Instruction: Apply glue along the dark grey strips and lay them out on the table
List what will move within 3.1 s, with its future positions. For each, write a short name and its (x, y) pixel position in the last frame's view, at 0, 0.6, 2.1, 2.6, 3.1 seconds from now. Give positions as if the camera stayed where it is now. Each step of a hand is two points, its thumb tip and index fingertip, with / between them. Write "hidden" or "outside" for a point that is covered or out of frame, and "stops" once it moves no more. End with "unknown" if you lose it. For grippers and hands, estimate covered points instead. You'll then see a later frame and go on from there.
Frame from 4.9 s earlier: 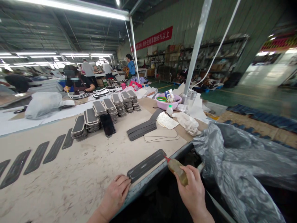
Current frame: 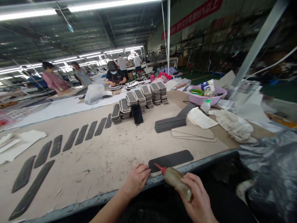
glue bottle with red nozzle: (177, 181) (171, 178) (169, 182) (189, 186) (184, 181)
right hand: (182, 187)/(182, 180) (181, 186)/(173, 180) (178, 190)/(172, 183) (195, 193)/(192, 185) (191, 188)/(190, 181)

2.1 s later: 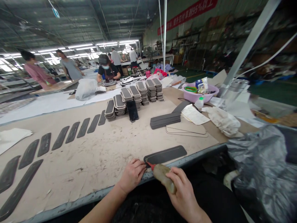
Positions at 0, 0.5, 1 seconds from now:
glue bottle with red nozzle: (163, 177) (182, 179) (178, 175)
right hand: (172, 183)/(166, 177) (188, 185)/(186, 178) (184, 181)/(183, 175)

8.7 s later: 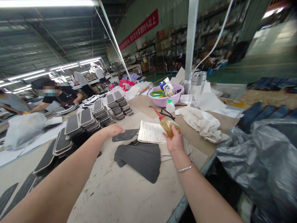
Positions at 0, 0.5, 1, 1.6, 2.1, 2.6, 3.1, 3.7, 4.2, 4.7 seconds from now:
glue bottle with red nozzle: (169, 126) (167, 125) (167, 126) (165, 126) (166, 127) (167, 125) (168, 120) (190, 178) (185, 181) (177, 193)
dark grey strip: hidden hidden hidden hidden hidden hidden hidden hidden (133, 175) (116, 216)
fanned pile of dark grey strips: (141, 159) (141, 159) (141, 159) (141, 159) (141, 159) (145, 160) (144, 164) (140, 169) (135, 161) (135, 161)
small grey pouch with dark strap: (125, 135) (114, 132) (116, 137) (117, 137) (118, 131) (117, 138) stops
left hand: (125, 129)/(121, 128) (115, 127)/(111, 130) (112, 138)/(111, 139) (112, 138)/(110, 140) (122, 138)/(123, 137) (135, 157)/(134, 145) (131, 180)/(134, 159) (131, 213)/(131, 179) (122, 190)/(126, 188) unknown
right hand: (172, 126)/(174, 126) (170, 126)/(173, 126) (169, 126)/(172, 126) (167, 126)/(171, 125) (167, 127)/(171, 125) (169, 124)/(172, 123) (172, 120)/(172, 114) (199, 180)/(194, 170) (193, 183)/(190, 175) (184, 200)/(182, 182)

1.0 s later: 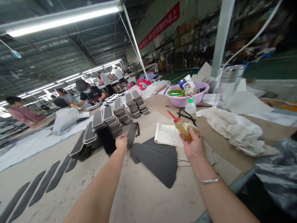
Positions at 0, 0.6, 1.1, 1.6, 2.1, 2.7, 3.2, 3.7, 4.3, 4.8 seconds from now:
glue bottle with red nozzle: (187, 129) (185, 129) (185, 130) (187, 127) (191, 122) (218, 194) (210, 196) (200, 208) outside outside
dark grey strip: hidden hidden hidden hidden hidden hidden (148, 174) (131, 211) outside outside
fanned pile of dark grey strips: (157, 160) (157, 160) (157, 160) (161, 161) (160, 166) (155, 169) (150, 161) stops
left hand: (129, 135)/(128, 136) (129, 135)/(127, 136) (139, 136)/(139, 135) (150, 156)/(150, 145) (146, 178)/(150, 158) (145, 212)/(146, 178) (138, 187)/(141, 186) unknown
right hand: (189, 129)/(193, 129) (188, 129)/(192, 128) (187, 130)/(191, 128) (190, 127)/(193, 126) (196, 122)/(196, 116) (233, 200)/(224, 186) (223, 202)/(218, 190) (210, 219)/(206, 196) outside outside

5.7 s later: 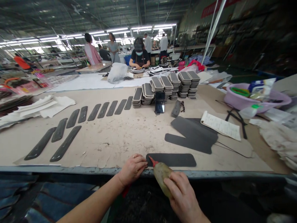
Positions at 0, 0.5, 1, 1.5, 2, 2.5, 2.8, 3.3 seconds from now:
glue bottle with red nozzle: (163, 178) (181, 180) (206, 182) (192, 185) (162, 184) (176, 192) (205, 191) (175, 188)
right hand: (177, 188)/(165, 181) (194, 192)/(182, 184) (213, 193)/(206, 184) (198, 194)/(196, 189) (175, 193)/(165, 187) (189, 207)/(179, 197) (214, 204)/(207, 194) (189, 201)/(179, 193)

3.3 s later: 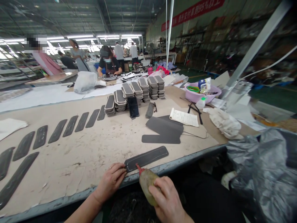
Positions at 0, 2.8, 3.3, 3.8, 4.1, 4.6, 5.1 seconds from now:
glue bottle with red nozzle: (148, 185) hidden hidden (184, 174) (186, 175) (186, 174) (167, 168)
dark grey strip: (147, 158) (35, 169) (28, 173) (30, 171) stops
dark grey strip: (161, 139) (161, 139) (161, 139) (161, 139) (161, 139) (157, 142) (156, 146)
left hand: (125, 172)/(128, 171) (23, 195)/(24, 196) (21, 195)/(24, 196) (84, 160)/(84, 159) (139, 145)/(140, 142) (140, 149)/(140, 151) (135, 156)/(139, 153)

